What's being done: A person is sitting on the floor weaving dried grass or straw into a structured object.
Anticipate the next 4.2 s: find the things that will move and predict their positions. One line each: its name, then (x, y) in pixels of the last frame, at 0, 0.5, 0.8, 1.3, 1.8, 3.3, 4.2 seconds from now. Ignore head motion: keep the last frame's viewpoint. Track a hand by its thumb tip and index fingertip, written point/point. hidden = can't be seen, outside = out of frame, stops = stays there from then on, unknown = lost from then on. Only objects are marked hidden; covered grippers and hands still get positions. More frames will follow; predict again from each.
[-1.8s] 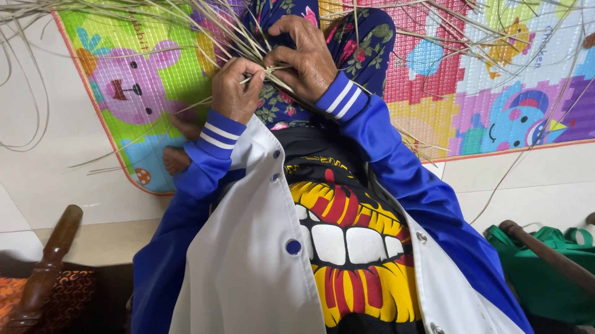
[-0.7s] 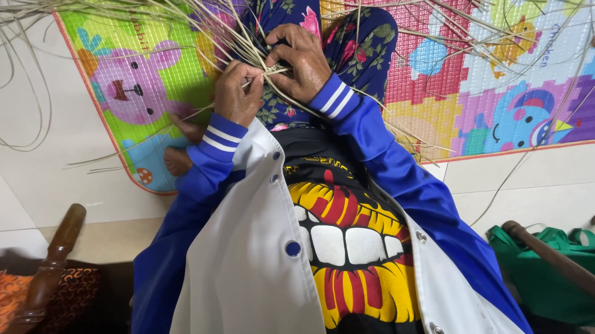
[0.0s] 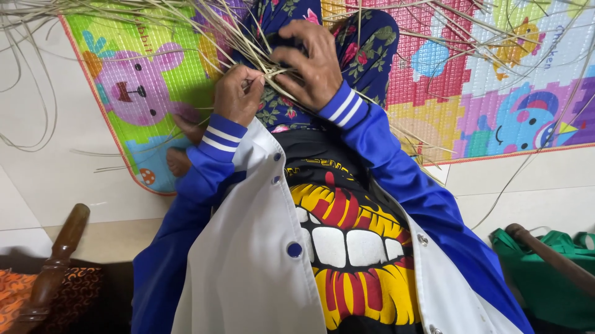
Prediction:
right hand: (271, 75)/(272, 61) (269, 76)/(267, 73) (270, 74)/(268, 71) (272, 75)/(273, 73) (272, 86)/(270, 80) (268, 69)/(269, 68) (276, 74)/(270, 65)

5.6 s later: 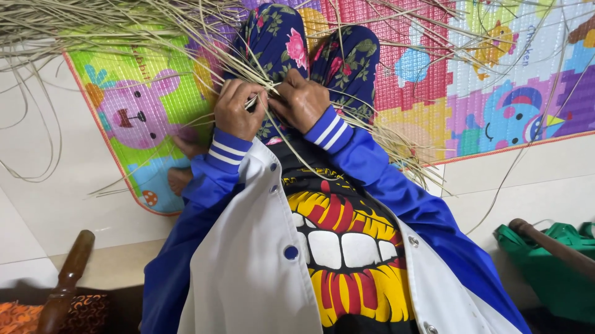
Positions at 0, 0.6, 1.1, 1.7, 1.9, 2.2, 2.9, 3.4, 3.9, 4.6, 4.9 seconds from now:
partly woven straw bundle: (271, 88) (269, 86) (271, 90) (271, 90) (269, 91) (267, 92) (271, 95) (272, 91) (267, 91) (263, 96) (262, 96)
left hand: (263, 90)/(262, 90) (262, 89)/(264, 89) (266, 94)/(265, 90) (267, 89)/(260, 93) (264, 88)/(259, 93) (263, 89)/(259, 93) (270, 96)/(261, 96) stops
right hand: (272, 98)/(281, 94) (269, 95)/(275, 93) (276, 91)/(277, 81) (273, 100)/(277, 102) (342, 74)/(336, 73) (501, 114)/(525, 106) (276, 114)/(281, 101) (273, 104)/(278, 105) (261, 110)/(261, 67) (246, 89)/(251, 80) (266, 94)/(258, 89)

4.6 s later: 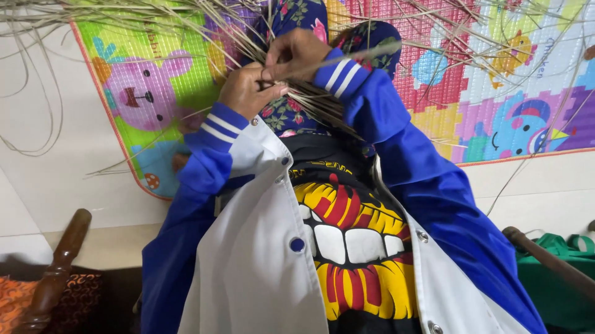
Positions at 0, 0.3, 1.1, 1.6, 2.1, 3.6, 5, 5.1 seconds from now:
left hand: (282, 91)/(276, 90) (279, 85)/(274, 89) (273, 92)/(269, 91) (265, 80)/(262, 78) (269, 91)/(266, 91) (270, 92)/(271, 84) (274, 93)/(270, 93) (275, 92)/(273, 93)
right hand: (264, 79)/(270, 69) (284, 85)/(277, 80) (277, 83)/(283, 80) (278, 85)/(282, 83) (281, 84)/(283, 81) (278, 83)/(281, 80) (274, 77)/(280, 79) (275, 76)/(282, 77)

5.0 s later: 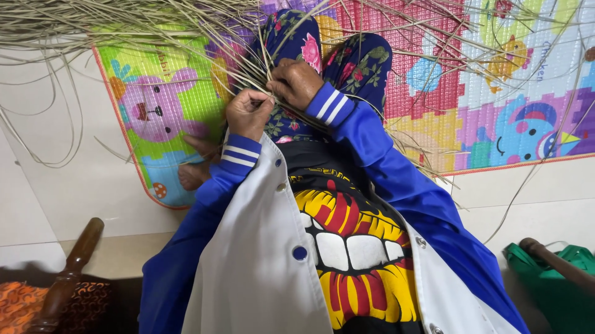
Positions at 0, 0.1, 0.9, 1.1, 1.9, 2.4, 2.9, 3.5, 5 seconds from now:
partly woven straw bundle: (271, 93) (272, 93) (283, 102) (283, 99) (291, 97) (281, 95) (275, 96) (293, 104) (293, 124)
left hand: (271, 101)/(267, 101) (271, 100)/(269, 101) (273, 108)/(271, 103) (275, 102)/(274, 102) (285, 96)/(284, 101) (284, 103)/(279, 102) (284, 108)/(278, 108) (292, 97)/(285, 104) (212, 65)/(216, 77)
right hand: (270, 86)/(276, 87) (271, 85)/(277, 85) (290, 126)/(291, 121) (313, 147)/(315, 146) (324, 105)/(329, 90) (287, 92)/(282, 84) (271, 84)/(278, 85) (293, 125)/(307, 122) (304, 138)/(318, 133)

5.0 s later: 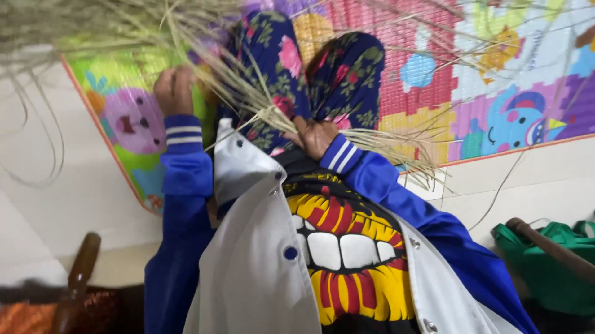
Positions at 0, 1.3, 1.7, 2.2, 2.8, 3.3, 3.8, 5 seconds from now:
partly woven straw bundle: (274, 119) (250, 108) (273, 113) stops
long flat straw strip: hidden outside (304, 52) (326, 68) (302, 86) (342, 108) (296, 152) (367, 101)
left hand: (181, 66)/(188, 77) (241, 108)/(240, 118) (267, 73)/(270, 65) (242, 94)/(248, 82) (265, 95)/(269, 81) (283, 156)/(290, 150) (284, 152)/(291, 150) (238, 148)/(251, 151)
right hand: (285, 133)/(300, 126) (300, 8)/(301, 8) (314, 63)/(303, 57) (317, 90)/(306, 84) (300, 100)/(301, 92) (302, 154)/(281, 123) (298, 150)/(298, 139) (265, 167)/(248, 148)

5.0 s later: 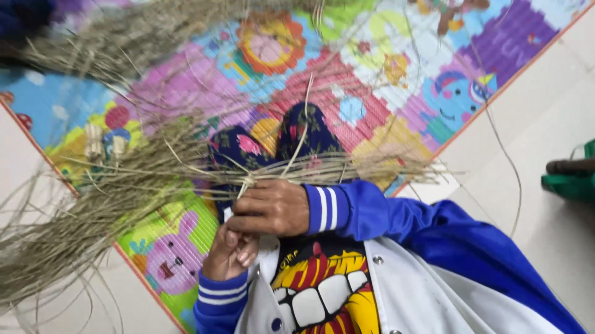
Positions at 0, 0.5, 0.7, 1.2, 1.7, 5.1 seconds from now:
long flat straw strip: (296, 153) (179, 211) (172, 195) (154, 155) (230, 159) (210, 170)
left hand: (230, 234)/(244, 235) (122, 295)/(112, 288) unknown
right hand: (244, 227)/(227, 219) (284, 113)/(282, 114) (324, 85)/(325, 84) (266, 122)/(264, 137) (229, 128)/(230, 141) unknown

